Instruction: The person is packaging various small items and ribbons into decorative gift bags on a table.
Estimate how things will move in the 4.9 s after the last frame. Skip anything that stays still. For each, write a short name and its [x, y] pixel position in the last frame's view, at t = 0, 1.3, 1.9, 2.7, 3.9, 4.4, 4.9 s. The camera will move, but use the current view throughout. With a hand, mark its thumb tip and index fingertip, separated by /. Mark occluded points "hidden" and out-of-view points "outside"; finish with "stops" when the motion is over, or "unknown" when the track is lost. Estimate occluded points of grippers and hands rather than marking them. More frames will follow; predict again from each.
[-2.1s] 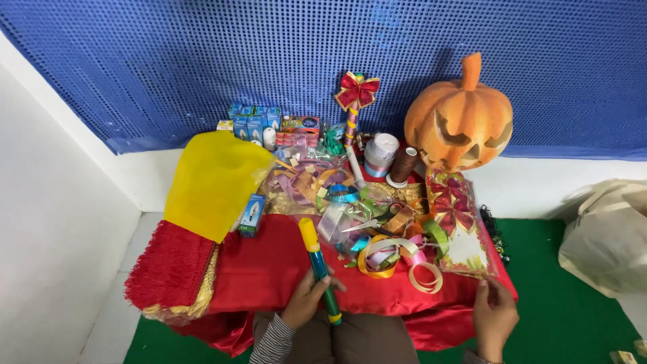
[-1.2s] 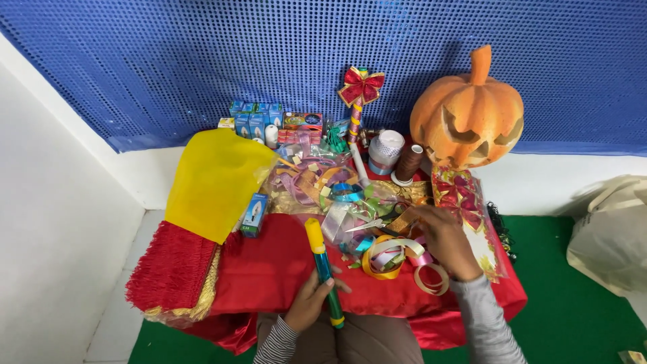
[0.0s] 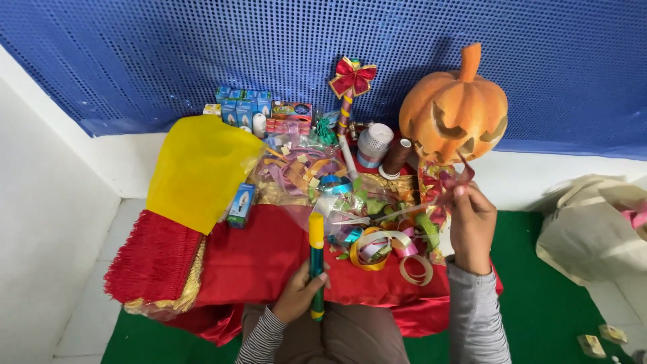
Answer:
teal and green tube with yellow tip: [316, 265] [327, 230] [313, 297] [337, 309] [334, 320] [323, 321] [317, 314]
short copper-orange ribbon strip: [460, 177] [498, 251] [382, 260] [359, 284] [348, 294] [341, 294] [334, 296]
left hand: [323, 275]/[328, 267] [344, 240]/[337, 233] [315, 297]/[323, 304] [344, 319]/[335, 316] [338, 326]/[337, 283] [323, 315]/[326, 280] [328, 296]/[331, 285]
right hand: [457, 189]/[449, 191] [477, 252]/[473, 258] [375, 272]/[377, 263] [354, 302]/[352, 253] [358, 301]/[357, 251] [359, 298]/[357, 254] [350, 299]/[345, 284]

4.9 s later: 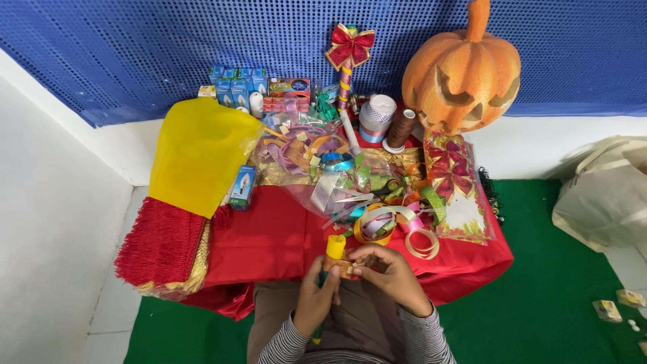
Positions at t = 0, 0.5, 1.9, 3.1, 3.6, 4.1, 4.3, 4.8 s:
teal and green tube with yellow tip: [325, 286] [323, 286] [319, 284] [307, 283] [313, 285] stops
short copper-orange ribbon strip: [341, 268] [336, 264] [328, 254] [313, 252] [321, 256] [336, 249] stops
left hand: [335, 268]/[338, 258] [329, 264]/[336, 256] [315, 260]/[325, 256] [302, 257]/[313, 250] [305, 256]/[323, 255] [304, 257]/[324, 262] [302, 256]/[324, 264] [299, 255]/[322, 266]
right hand: [357, 271]/[351, 257] [353, 267]/[352, 265] [373, 248]/[370, 246] [354, 244]/[348, 225] [334, 256]/[325, 246] [353, 246]/[351, 244] stops

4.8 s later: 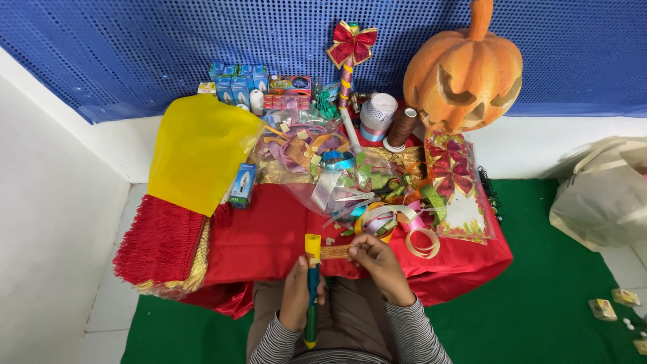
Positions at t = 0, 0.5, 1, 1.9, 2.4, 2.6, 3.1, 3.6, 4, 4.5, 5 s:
teal and green tube with yellow tip: [312, 288] [316, 288] [320, 286] [326, 285] [326, 285] [327, 285] [323, 292] [322, 288] [324, 287] stops
short copper-orange ribbon strip: [334, 252] [334, 261] [343, 252] [333, 266] [333, 266] [333, 267] [332, 266] [336, 258] [340, 262] [336, 264] [335, 264]
left hand: [298, 256]/[321, 267] [306, 257]/[326, 266] [317, 261]/[328, 260] [315, 264]/[328, 254] [326, 268]/[327, 255] [327, 268]/[327, 254] [319, 262]/[333, 258] [316, 261]/[323, 251] [321, 264]/[322, 249] stops
right hand: [351, 251]/[350, 249] [350, 265]/[356, 260] [366, 253]/[363, 250] [342, 264]/[342, 259] [340, 265]/[342, 261] [341, 263]/[342, 260] [339, 264]/[333, 240] [344, 256]/[341, 253] [349, 260]/[346, 255] [353, 264]/[341, 262] [338, 267]/[342, 263]

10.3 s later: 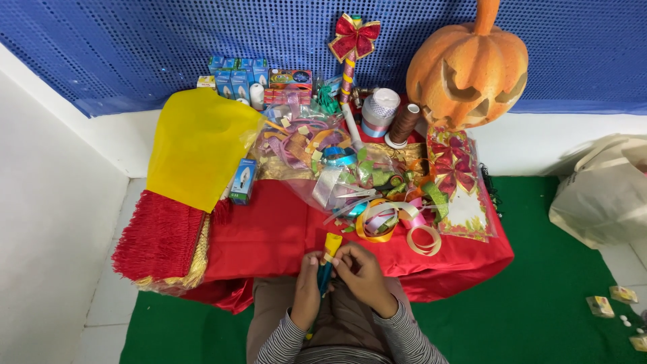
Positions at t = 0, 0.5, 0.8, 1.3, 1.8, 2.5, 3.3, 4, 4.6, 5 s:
teal and green tube with yellow tip: [323, 280] [321, 281] [322, 281] [321, 282] [319, 282] [317, 284] [309, 286] [312, 285] [319, 281] [327, 283]
left hand: [312, 258]/[325, 253] [311, 259]/[323, 255] [313, 259]/[323, 258] [314, 257]/[324, 257] [311, 257]/[324, 256] [320, 258]/[323, 254] [309, 254]/[318, 257] [312, 254]/[320, 255] [317, 260]/[322, 250] [331, 267]/[331, 256]
right hand: [334, 263]/[335, 262] [337, 263]/[337, 263] [336, 263]/[338, 263] [335, 261]/[335, 261] [333, 261]/[334, 260] [329, 260]/[335, 246] [335, 260]/[337, 256] [343, 260]/[347, 259] [349, 255]/[350, 258] [347, 259]/[351, 263]

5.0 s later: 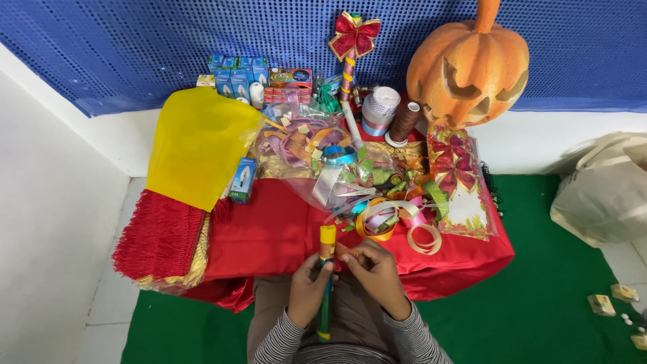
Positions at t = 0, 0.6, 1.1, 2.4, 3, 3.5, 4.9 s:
short copper-orange ribbon strip: [335, 251] [331, 255] [330, 255] [330, 256] [338, 261] [339, 262] [343, 267]
left hand: [331, 266]/[331, 254] [336, 270]/[326, 254] [337, 272]/[333, 256] [321, 261]/[335, 261] [336, 269]/[334, 254] [338, 270]/[335, 256] [339, 273]/[343, 277]
right hand: [346, 258]/[351, 261] [342, 263]/[342, 263] [340, 263]/[339, 261] [339, 261]/[328, 261] [340, 261]/[346, 229] [341, 267]/[341, 233] [343, 268]/[341, 239]

